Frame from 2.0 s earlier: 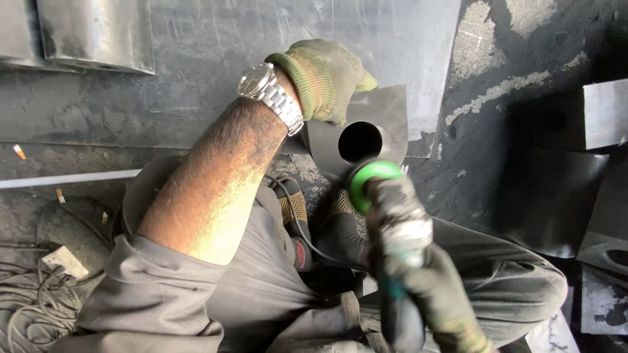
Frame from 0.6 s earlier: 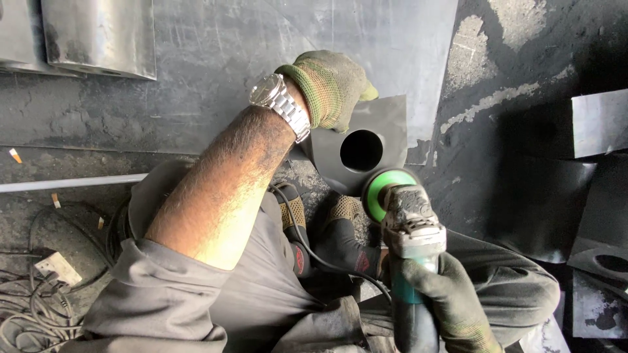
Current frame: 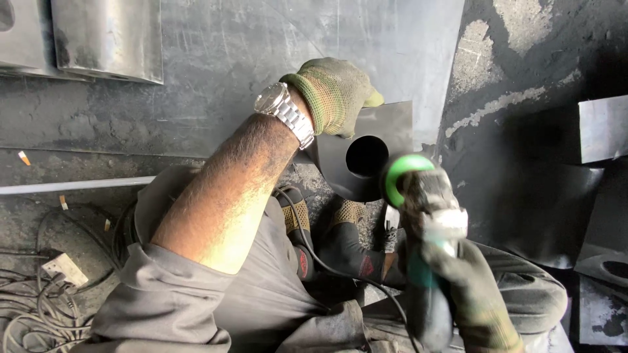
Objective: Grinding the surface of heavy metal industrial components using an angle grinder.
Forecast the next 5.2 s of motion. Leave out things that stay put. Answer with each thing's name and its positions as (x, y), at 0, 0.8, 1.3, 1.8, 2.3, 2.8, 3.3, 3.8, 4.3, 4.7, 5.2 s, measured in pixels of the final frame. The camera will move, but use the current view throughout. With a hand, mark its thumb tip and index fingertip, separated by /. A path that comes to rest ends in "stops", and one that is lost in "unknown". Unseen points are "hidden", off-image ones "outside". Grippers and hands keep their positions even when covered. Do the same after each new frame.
angle grinder with green disc: (430, 235) (433, 220) (399, 266) (409, 269) (397, 262) (410, 258) (417, 259) (424, 258) (431, 258) (427, 245) (393, 256)
left hand: (342, 134)/(368, 103) (341, 131)/(372, 98) (338, 127)/(375, 98) (340, 132)/(373, 96) (337, 130)/(373, 98) (340, 124)/(360, 105) (344, 116)/(353, 109) (346, 117)/(357, 106) (349, 111)/(363, 108) (351, 107)/(369, 103) (347, 111)/(369, 100)
right hand: (430, 251)/(419, 234) (433, 236)/(421, 225) (394, 290)/(386, 269) (403, 291)/(394, 268) (392, 292)/(388, 265) (409, 288)/(403, 262) (417, 286)/(413, 261) (428, 288)/(421, 256) (426, 278)/(425, 259) (434, 274)/(424, 245) (391, 287)/(384, 253)

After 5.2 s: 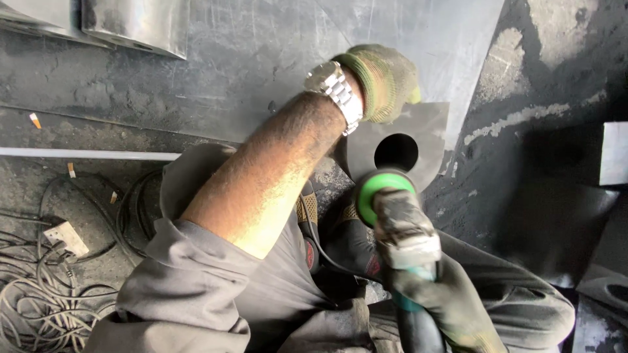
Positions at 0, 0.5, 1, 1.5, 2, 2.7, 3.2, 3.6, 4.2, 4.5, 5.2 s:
angle grinder with green disc: (410, 259) (492, 290) (404, 280) (431, 268) (429, 268) (406, 270) (413, 270) (441, 261) (385, 266) (429, 247) (437, 262)
dark D-shaped block with bore: (395, 151) (401, 156) (374, 161) (369, 157) (370, 156) (371, 156) (370, 156) (368, 155) (369, 155) stops
left hand: (384, 108)/(407, 100) (399, 129)/(414, 104) (383, 137)/(421, 145) (360, 134)/(393, 106) (361, 138)/(375, 92) (365, 137)/(383, 91) (363, 137)/(377, 96) (365, 115)/(383, 93) (364, 108)/(393, 92) (372, 106)/(395, 92) (371, 96)/(369, 96)
right hand: (407, 290)/(399, 255) (484, 316)/(475, 279) (389, 306)/(388, 278) (420, 293)/(419, 267) (415, 294)/(414, 271) (392, 297)/(391, 269) (405, 297)/(398, 269) (429, 284)/(422, 261) (377, 296)/(371, 267) (417, 265)/(410, 248) (427, 280)/(421, 259)

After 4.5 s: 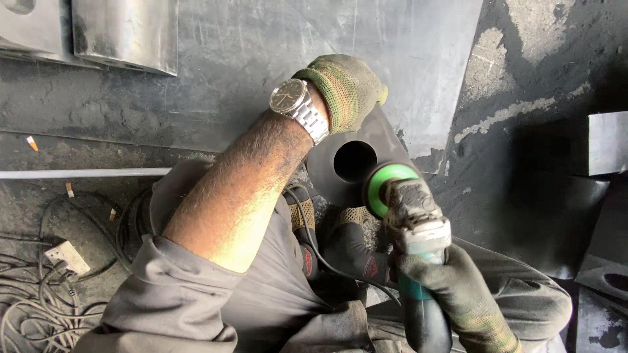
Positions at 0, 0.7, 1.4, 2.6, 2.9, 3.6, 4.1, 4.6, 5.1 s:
angle grinder with green disc: (418, 245) (428, 260) (500, 276) (487, 303) (479, 296) (468, 285) (448, 263) (381, 188) (323, 167)
dark D-shaped block with bore: (356, 159) (357, 163) (362, 154) (377, 159) (377, 157) (289, 95) (376, 141) (410, 151) (410, 151)
left hand: (350, 113)/(372, 98) (349, 103)/(348, 104) (378, 113)/(371, 80) (294, 108)/(298, 113) (414, 211)/(400, 179) (224, 52)/(223, 47) (315, 126)/(323, 132) (339, 173)/(346, 184) (307, 177)/(303, 166)
right hand: (407, 264)/(402, 248) (418, 278)/(414, 258) (490, 270)/(470, 257) (517, 296)/(482, 271) (505, 289)/(474, 264) (490, 275)/(460, 259) (465, 254)/(439, 243) (369, 190)/(367, 178) (313, 162)/(317, 153)

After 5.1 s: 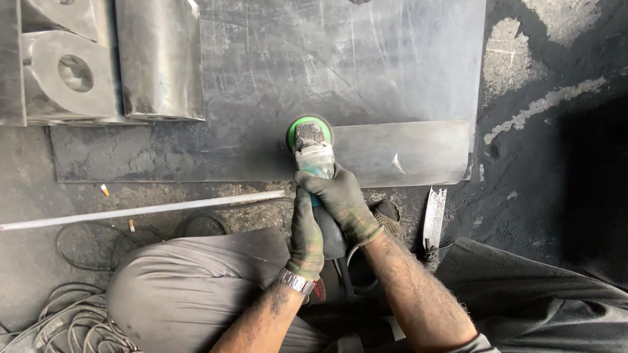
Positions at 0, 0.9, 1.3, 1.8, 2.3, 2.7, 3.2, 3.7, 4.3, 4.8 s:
angle grinder with green disc: (317, 181) (429, 174) (540, 211) (545, 300) (530, 303) (523, 298) (513, 304) (509, 325) (396, 297) (390, 296)
dark D-shaped block with bore: (392, 154) (392, 154) (392, 154) (380, 165) (350, 169) (375, 188) (369, 163) (361, 176) stops
left hand: (301, 193)/(304, 182) (410, 177)/(415, 181) (487, 202)/(470, 204) (448, 191)/(442, 186) (387, 206)/(369, 176) (377, 253)/(369, 188) (445, 218)/(388, 176) (398, 263)/(375, 251) (381, 340)/(388, 302) (392, 340)/(402, 313)
right hand: (299, 177)/(309, 169) (420, 164)/(416, 167) (551, 197)/(534, 189) (571, 297)/(540, 276) (551, 297)/(521, 277) (541, 292)/(516, 273) (527, 303)/(501, 282) (534, 341)/(489, 286) (388, 309)/(385, 290) (375, 308)/(377, 290)

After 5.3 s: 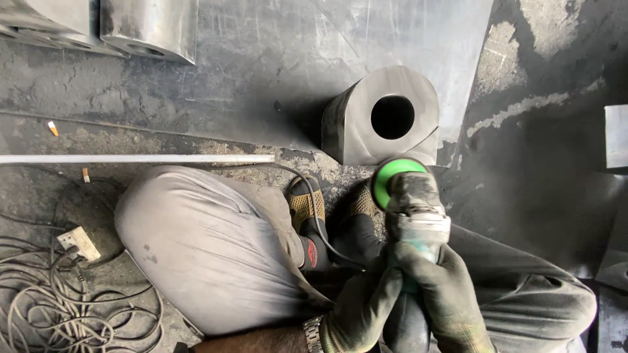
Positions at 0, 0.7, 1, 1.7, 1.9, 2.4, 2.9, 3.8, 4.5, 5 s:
angle grinder with green disc: (416, 241) (419, 247) (468, 234) (436, 272) (428, 278) (425, 275) (403, 262) (407, 249) (420, 251) (423, 246)
dark D-shaped block with bore: (387, 118) (387, 118) (387, 118) (383, 135) (396, 142) (404, 140) (399, 145) (398, 137) (398, 142) (399, 142)
left hand: (388, 325)/(391, 302) (407, 280)/(408, 269) (428, 248)/(410, 236) (386, 112)/(400, 78) (401, 122)/(435, 96) (411, 129)/(452, 108) (409, 103)/(417, 91) (414, 93)/(410, 82) (367, 104)/(367, 89) (365, 105)/(364, 88)
right hand: (404, 254)/(400, 244) (413, 252)/(406, 244) (466, 243)/(450, 230) (426, 297)/(423, 277) (413, 305)/(409, 283) (408, 300)/(403, 282) (388, 281)/(384, 268) (395, 275)/(394, 262) (406, 271)/(405, 265) (408, 265)/(406, 255)

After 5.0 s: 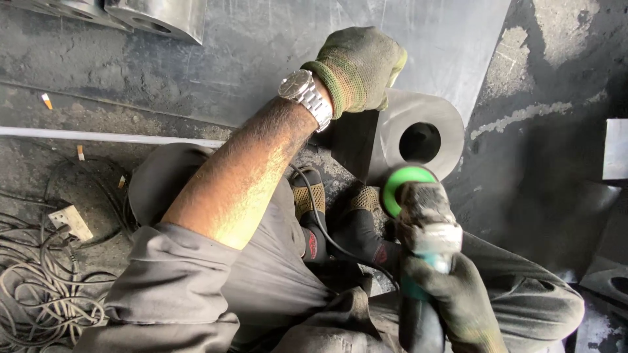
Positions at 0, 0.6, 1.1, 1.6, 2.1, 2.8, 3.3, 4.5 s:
angle grinder with green disc: (428, 249) (415, 227) (416, 217) (420, 213) (433, 240) (391, 264) (407, 268) (454, 254)
left hand: (379, 98)/(380, 79) (384, 89)/(379, 81) (380, 87)/(380, 82) (377, 80)/(379, 81) (373, 81)/(377, 83) (375, 78)/(376, 84) (372, 87)/(372, 87) (373, 89)/(372, 86)
right hand: (412, 268)/(410, 257) (403, 244)/(401, 230) (400, 230)/(398, 221) (405, 227)/(402, 218) (417, 255)/(415, 244) (377, 287)/(379, 264) (394, 286)/(393, 263) (439, 273)/(433, 264)

